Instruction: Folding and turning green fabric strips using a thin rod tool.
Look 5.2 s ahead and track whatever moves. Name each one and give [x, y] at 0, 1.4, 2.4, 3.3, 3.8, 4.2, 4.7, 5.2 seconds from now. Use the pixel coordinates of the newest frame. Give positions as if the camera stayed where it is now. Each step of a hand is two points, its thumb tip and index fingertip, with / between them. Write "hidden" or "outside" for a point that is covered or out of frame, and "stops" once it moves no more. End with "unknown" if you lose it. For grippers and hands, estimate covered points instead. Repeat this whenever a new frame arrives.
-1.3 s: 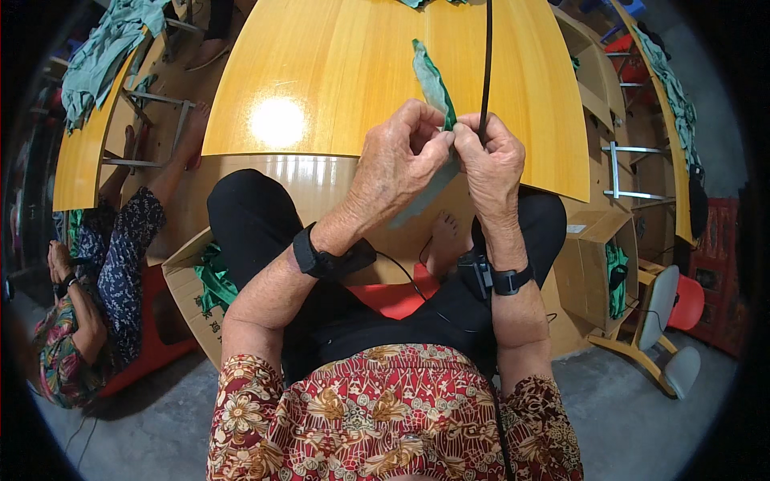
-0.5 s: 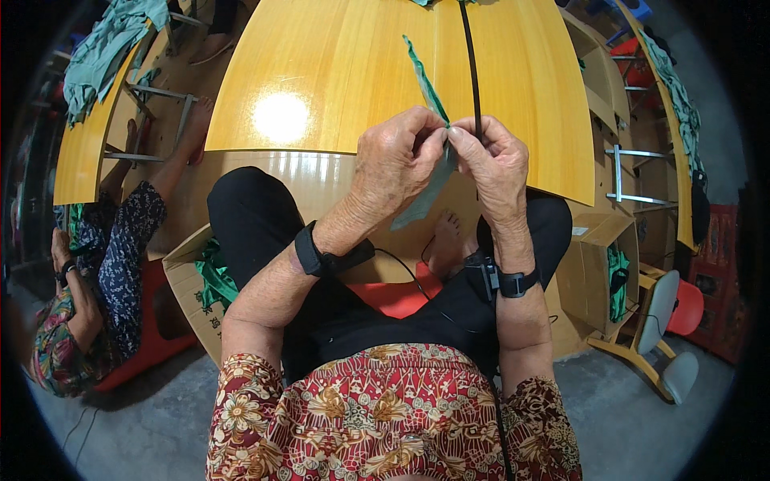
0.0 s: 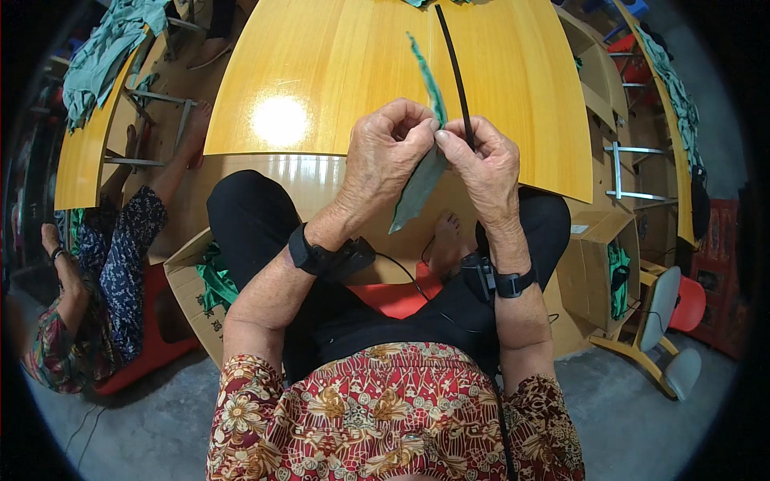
green fabric strip: [438, 127] [446, 127] [444, 122] [466, 110] [463, 111] [456, 125] [450, 134] [455, 128]
thin black rod: [462, 96] [471, 93] [485, 89] [503, 120] [479, 96] [489, 101] [485, 110] [488, 112]
left hand: [428, 124]/[428, 128] [440, 131]/[436, 127] [427, 125]/[427, 114] [458, 110]/[455, 105] [453, 125]/[453, 121] [450, 130]/[449, 116] [442, 132]/[437, 130] [450, 126]/[447, 124]
right hand: [443, 135]/[446, 136] [449, 130]/[454, 137] [454, 134]/[452, 132] [476, 116]/[478, 124] [453, 129]/[454, 132] [465, 132]/[462, 133] stops

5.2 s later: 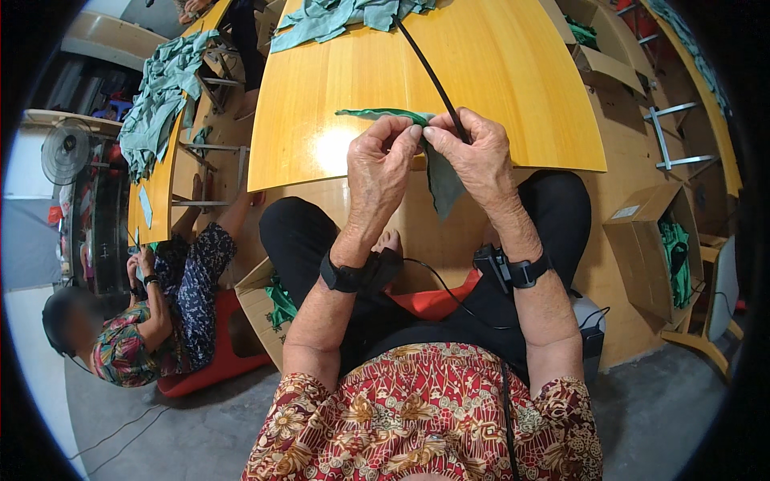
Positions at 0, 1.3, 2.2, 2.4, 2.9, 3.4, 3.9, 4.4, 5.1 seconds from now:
green fabric strip: [423, 130] [422, 136] [427, 129] [432, 132] [429, 130] [429, 133] [400, 134] [392, 146] [395, 297]
thin black rod: [449, 106] [445, 108] [434, 111] [439, 111] [448, 107] [449, 106] [438, 109] [445, 115] [454, 123]
left hand: [416, 129]/[418, 128] [417, 136]/[416, 134] [424, 126]/[423, 126] [423, 124]/[421, 124] [424, 123]/[420, 119] [416, 124]/[414, 126] [384, 132]/[383, 133] [385, 157]/[387, 158] [395, 273]/[398, 274]
right hand: [431, 131]/[437, 135] [433, 137]/[431, 138] [440, 126]/[446, 123] [449, 122]/[454, 116] [440, 127]/[447, 126] [442, 124]/[445, 122] [456, 124]/[452, 106] [408, 168]/[387, 146] [413, 282]/[410, 279]

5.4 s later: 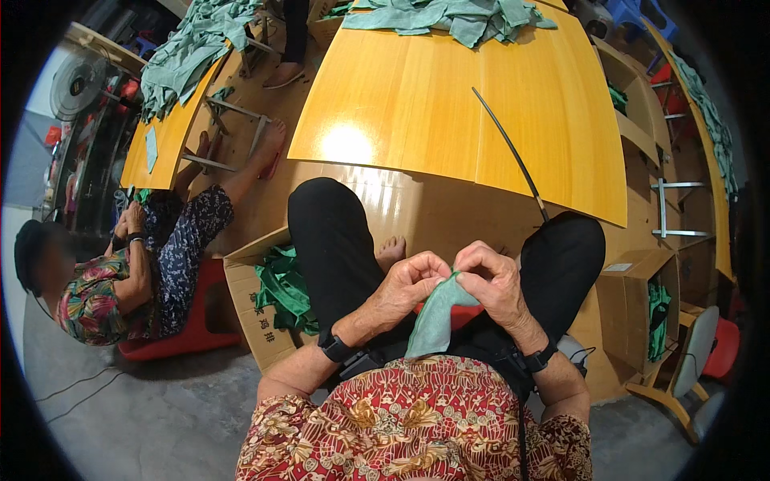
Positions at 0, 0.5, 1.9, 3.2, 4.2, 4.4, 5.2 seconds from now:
green fabric strip: [448, 289] [432, 269] [432, 280] [436, 288] [453, 293] [449, 275] [433, 293]
left hand: [444, 279]/[450, 276] [439, 263]/[442, 256] [442, 271]/[440, 264] [435, 273]/[435, 274] [436, 284]/[436, 275] [427, 261]/[427, 255] [439, 279]/[425, 285]
right hand: [460, 282]/[461, 278] [456, 261]/[457, 259] [458, 271]/[455, 270] [450, 279]/[456, 274] [434, 270]/[442, 271] [440, 260]/[446, 260] [429, 301]/[426, 289]

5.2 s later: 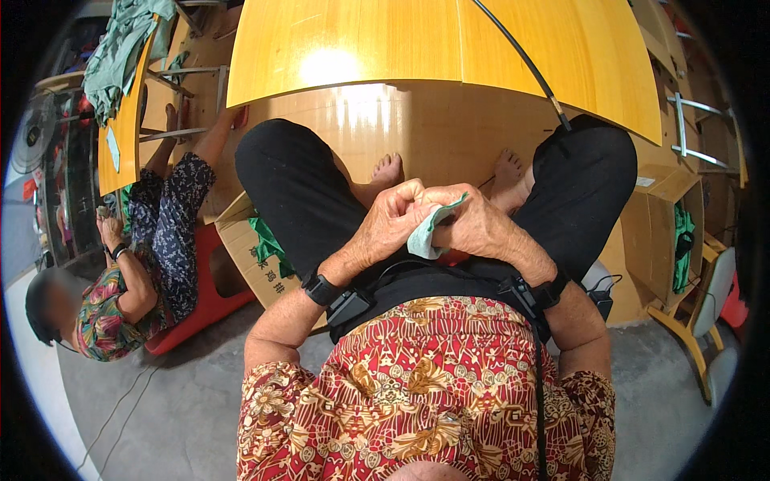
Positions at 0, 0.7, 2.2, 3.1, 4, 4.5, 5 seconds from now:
green fabric strip: [430, 226] [427, 189] [432, 167] [440, 185] [440, 129] [440, 124] [446, 132]
left hand: [435, 208]/[420, 215] [420, 189]/[424, 190] [421, 177]/[420, 170] [427, 174]/[429, 169] [433, 125]/[429, 117] [431, 119]/[431, 120] [435, 119]/[425, 123]
right hand: [425, 238]/[420, 222] [432, 218]/[430, 209] [441, 182]/[445, 183] [447, 178]/[443, 180] [452, 132]/[454, 130] [451, 124]/[450, 120] [453, 119]/[451, 111]

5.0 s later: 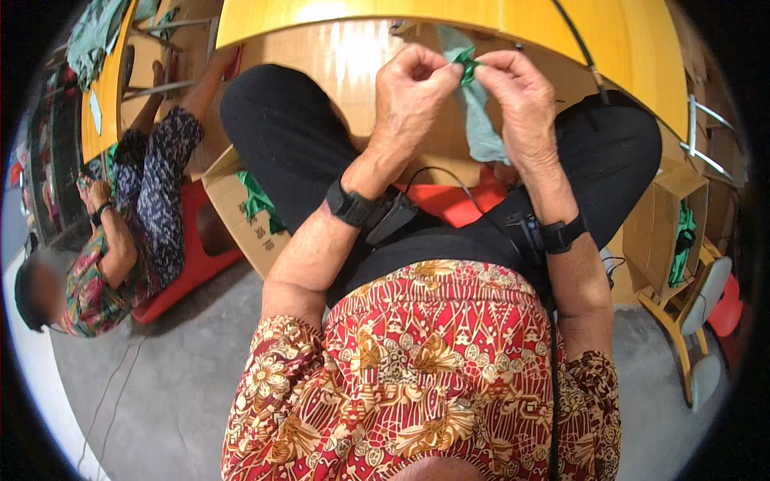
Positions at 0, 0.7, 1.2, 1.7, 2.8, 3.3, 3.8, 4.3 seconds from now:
green fabric strip: [469, 82] [469, 94] [474, 91] [471, 98] [463, 76] [464, 83] [452, 75] [465, 81]
left hand: [459, 68]/[447, 70] [461, 74]/[454, 55] [460, 76]/[453, 58] [457, 82]/[464, 80] [451, 75]/[446, 71] [451, 76]/[448, 73] [439, 69]/[430, 60] [456, 74]/[450, 62]
right hand: [480, 69]/[477, 61] [477, 75]/[475, 73] [481, 74]/[479, 71] [480, 74]/[476, 74] [474, 75]/[477, 72] [472, 76]/[473, 74] [466, 76]/[467, 75] [479, 73]/[480, 69]

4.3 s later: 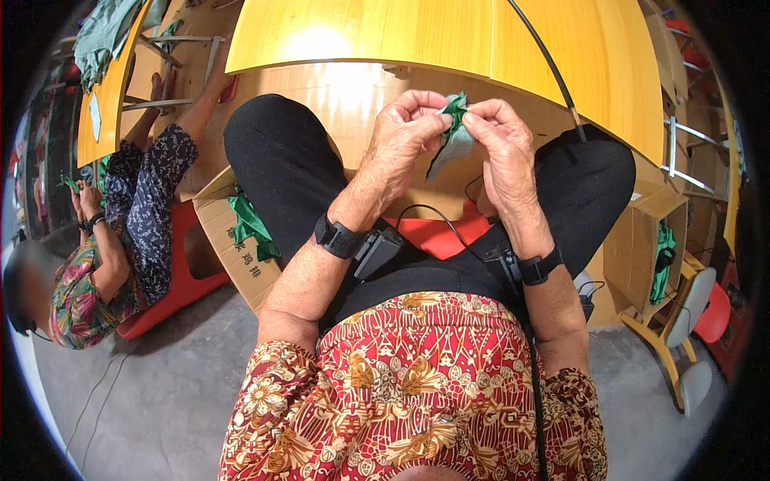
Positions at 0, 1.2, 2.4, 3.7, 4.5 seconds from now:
green fabric strip: [455, 125] [451, 141] [459, 143] [456, 182] [455, 186]
left hand: [447, 118]/[442, 106] [443, 123]/[439, 127] [449, 142]/[447, 125] [441, 178]/[437, 176] [447, 187]/[440, 179]
right hand: [468, 118]/[469, 114] [462, 126]/[457, 127] [471, 138]/[462, 136] [475, 180]/[475, 177] [465, 184]/[464, 183]

